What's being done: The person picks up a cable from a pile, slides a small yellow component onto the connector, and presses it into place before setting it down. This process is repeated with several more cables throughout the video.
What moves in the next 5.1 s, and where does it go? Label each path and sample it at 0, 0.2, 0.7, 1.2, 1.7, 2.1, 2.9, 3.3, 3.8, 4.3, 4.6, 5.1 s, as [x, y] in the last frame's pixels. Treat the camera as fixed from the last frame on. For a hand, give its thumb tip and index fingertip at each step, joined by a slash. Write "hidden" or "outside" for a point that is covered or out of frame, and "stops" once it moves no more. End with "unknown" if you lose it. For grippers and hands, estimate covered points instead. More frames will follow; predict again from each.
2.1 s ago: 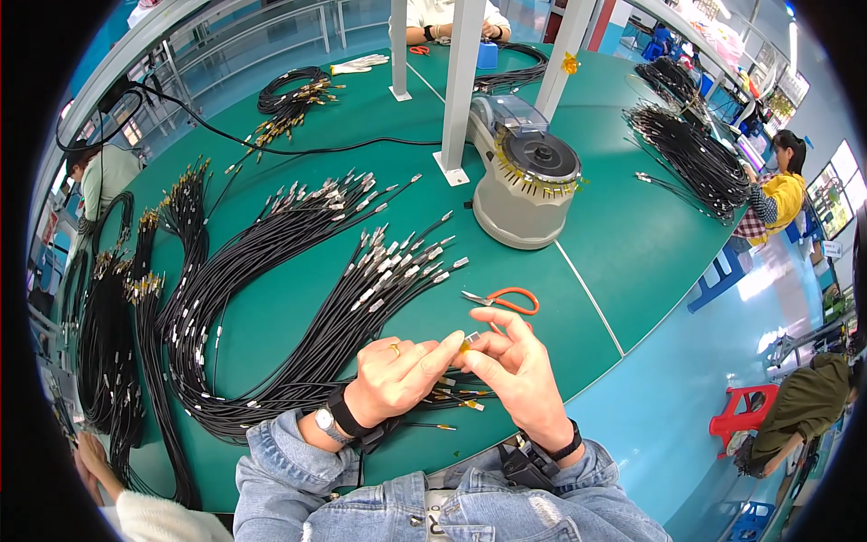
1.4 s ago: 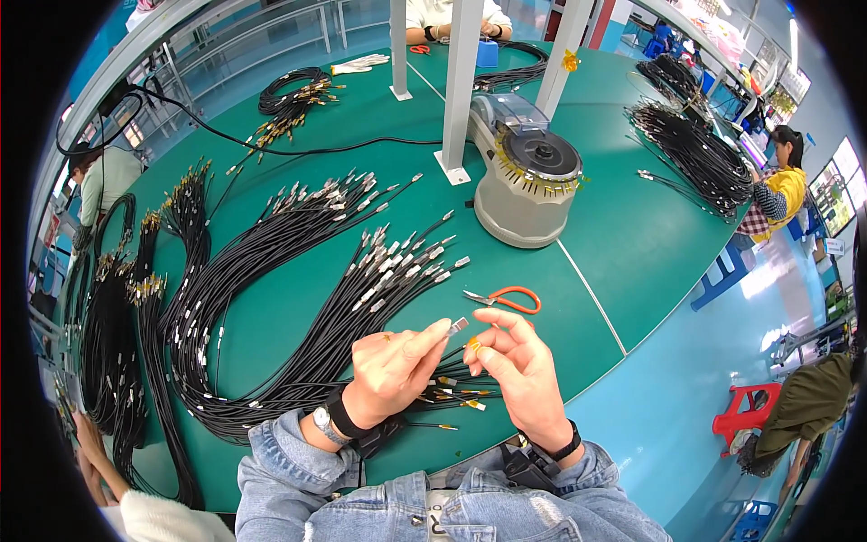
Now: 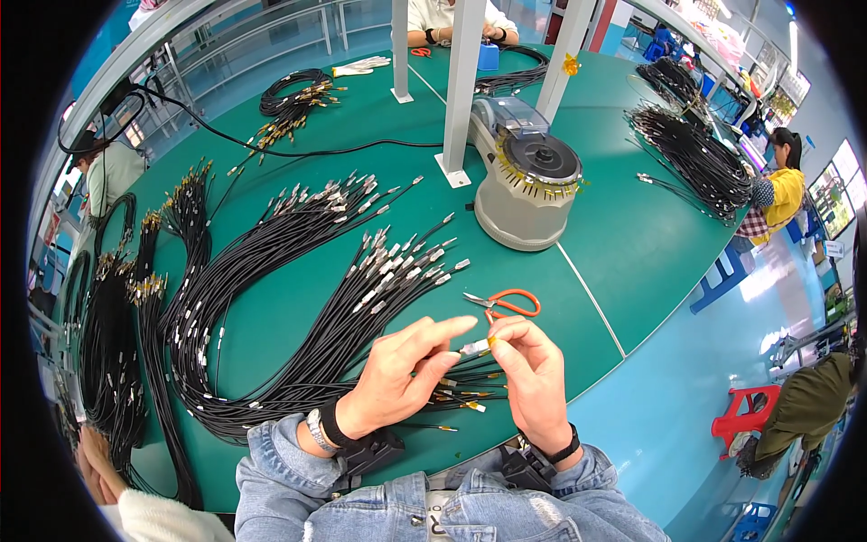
black cable with metal connector: [469, 350] [472, 330] [474, 339] [476, 339] [475, 334] [465, 332] [464, 336] [468, 348] [464, 353] stops
yellow tape piece: [492, 341] [483, 352] [471, 346] [475, 344] [472, 343] [465, 343] [459, 344] [462, 351] stops
left hand: [454, 351]/[465, 325] [453, 349]/[463, 327] [454, 351]/[458, 343] [446, 358]/[468, 346] [450, 354]/[466, 337] [441, 345]/[452, 332] [446, 348]/[451, 334] [451, 359]/[452, 346] [448, 358]/[441, 355] [444, 354]/[446, 365] [449, 354]/[453, 373] [452, 355]/[454, 378]
right hand: [490, 351]/[493, 346] [484, 358]/[485, 353] [476, 353]/[476, 351] [476, 352]/[475, 352] [477, 354]/[475, 351] [476, 353]/[472, 344] [463, 357]/[462, 354] [463, 357]/[461, 352] [459, 363]/[460, 352] [457, 363]/[461, 352] [461, 359]/[464, 345] [471, 349]/[458, 341]

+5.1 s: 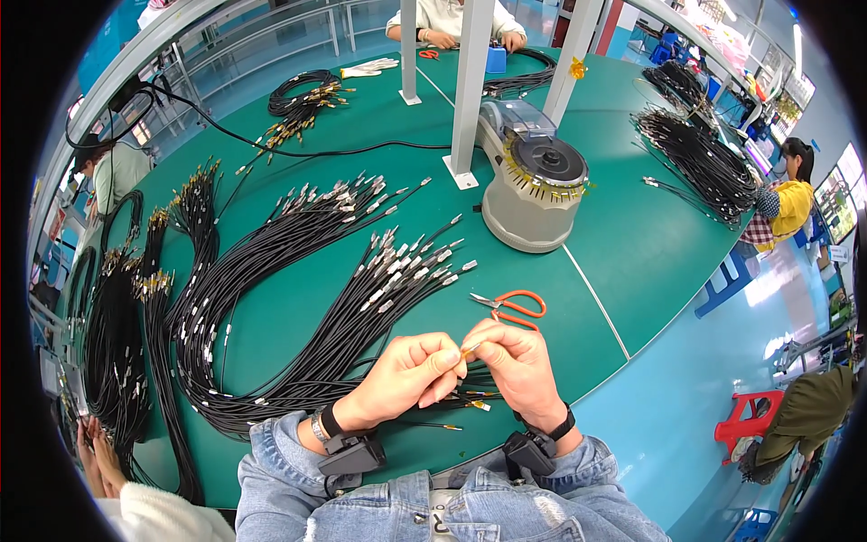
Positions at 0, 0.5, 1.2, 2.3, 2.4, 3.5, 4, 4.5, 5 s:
black cable with metal connector: [467, 352] [476, 349] [512, 364] hidden hidden hidden hidden hidden hidden
yellow tape piece: [467, 354] [472, 351] [527, 360] hidden hidden hidden hidden hidden hidden
yellow tape piece: hidden hidden hidden [588, 183] [587, 184] [539, 350] [486, 368] [417, 351] [400, 345]
left hand: [459, 354]/[459, 377] [463, 357]/[456, 355] [405, 417]/[403, 371] [371, 416]/[373, 385] [371, 414]/[372, 383] [382, 335]/[374, 328] [368, 333]/[365, 329] [356, 333]/[343, 333] [377, 344]/[372, 337]
right hand: [477, 348]/[465, 341] [494, 344]/[475, 333] [538, 360]/[540, 343] [594, 182]/[591, 188] [594, 181]/[592, 187] [546, 347]/[545, 360] [489, 366]/[492, 377] [423, 353]/[425, 363] [402, 352]/[402, 353]

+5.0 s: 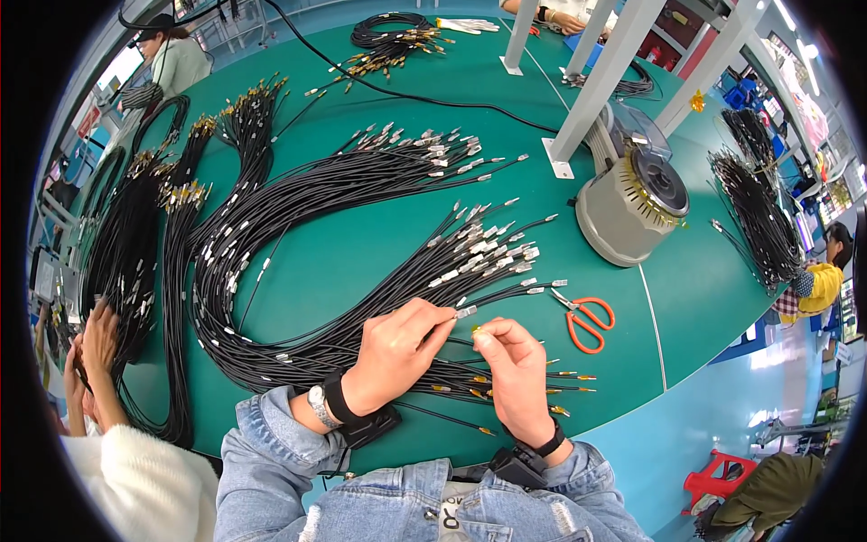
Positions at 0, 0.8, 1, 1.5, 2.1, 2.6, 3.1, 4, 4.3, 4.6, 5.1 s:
yellow tape piece: [477, 329] [463, 321] stops
left hand: [447, 322]/[447, 313] [448, 331]/[447, 320] [447, 330]/[446, 320] [447, 330]/[443, 322] [448, 328]/[455, 312] [444, 328]/[452, 308] [445, 328]/[449, 310] [446, 333]/[452, 316] stops
right hand: [478, 338]/[476, 339] [464, 332]/[460, 329] stops

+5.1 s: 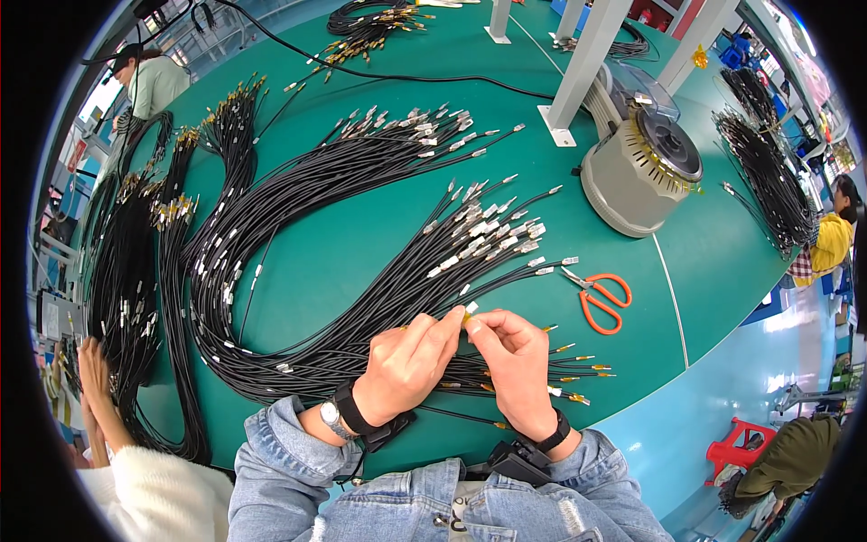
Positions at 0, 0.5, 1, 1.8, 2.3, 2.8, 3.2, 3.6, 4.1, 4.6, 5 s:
black cable with metal connector: [470, 309] [458, 316] [456, 317] [467, 314] [468, 313] [470, 313] [475, 324] [476, 329] [498, 330] [504, 330] hidden
yellow tape piece: [467, 316] [460, 316] [464, 318] [462, 317] [464, 315] [466, 318] [479, 321] [485, 322] hidden hidden hidden
left hand: [445, 329]/[456, 306] [448, 322]/[450, 310] [451, 321]/[451, 307] [450, 322]/[450, 328] [451, 320]/[452, 331] [451, 322]/[451, 331] [458, 328]/[461, 352] [470, 333]/[466, 362] [487, 345]/[485, 354] [498, 345]/[488, 344] [503, 370]/[489, 353]
right hand: [470, 326]/[464, 326] [468, 328]/[461, 326] [473, 328]/[467, 321] [466, 326]/[462, 327] [465, 325]/[463, 327] [467, 326]/[464, 330] [480, 324]/[478, 313] [486, 326]/[482, 325] [521, 299]/[487, 304] [522, 300]/[493, 312] [540, 284]/[523, 305]

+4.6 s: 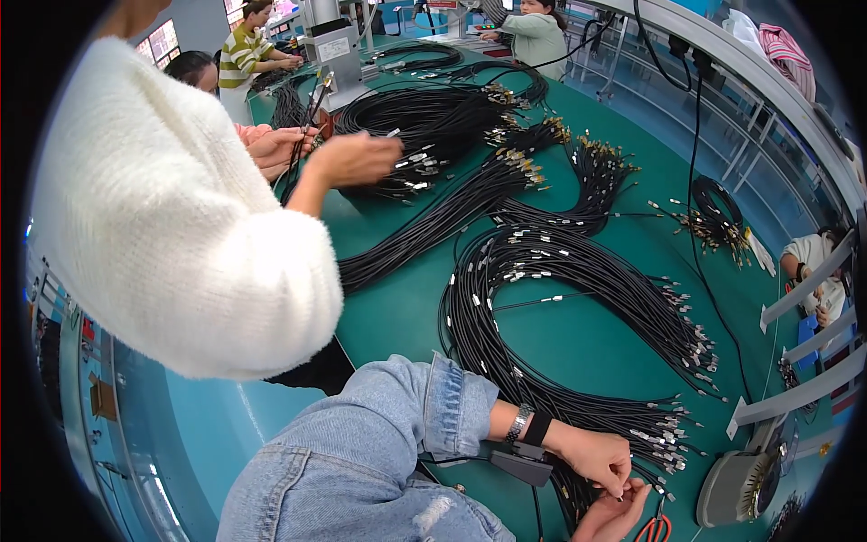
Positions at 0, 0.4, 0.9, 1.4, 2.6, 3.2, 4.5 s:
black cable with metal connector: [680, 493] [680, 493] [680, 493] [680, 493] [680, 493] [665, 526] [664, 532]
yellow tape piece: hidden hidden hidden hidden [723, 537] [653, 540] [658, 530]
left hand: [614, 498]/[604, 492] [586, 512]/[588, 496] [580, 507]/[582, 495] [577, 491]/[580, 487] [603, 450]/[611, 448] [646, 512]/[657, 502] [645, 526]/[672, 522]
right hand: [653, 490]/[635, 481] [655, 491]/[637, 492] [660, 516]/[650, 516] outside outside outside [649, 534]/[653, 537]

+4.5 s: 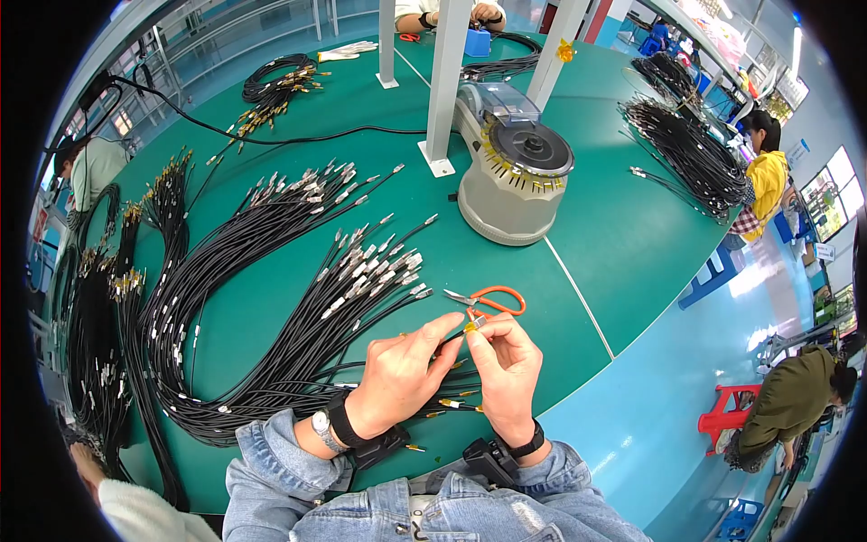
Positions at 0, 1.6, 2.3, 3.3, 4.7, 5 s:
left hand: [452, 342]/[456, 317] [451, 343]/[463, 321] [448, 344]/[455, 328] [447, 348]/[454, 357] [424, 371]/[410, 343] [419, 376]/[399, 353]
right hand: [468, 340]/[476, 337] [469, 348]/[472, 343] [464, 341]/[462, 337] [460, 345]/[461, 330] [536, 314]/[528, 302] [434, 436]/[427, 429]

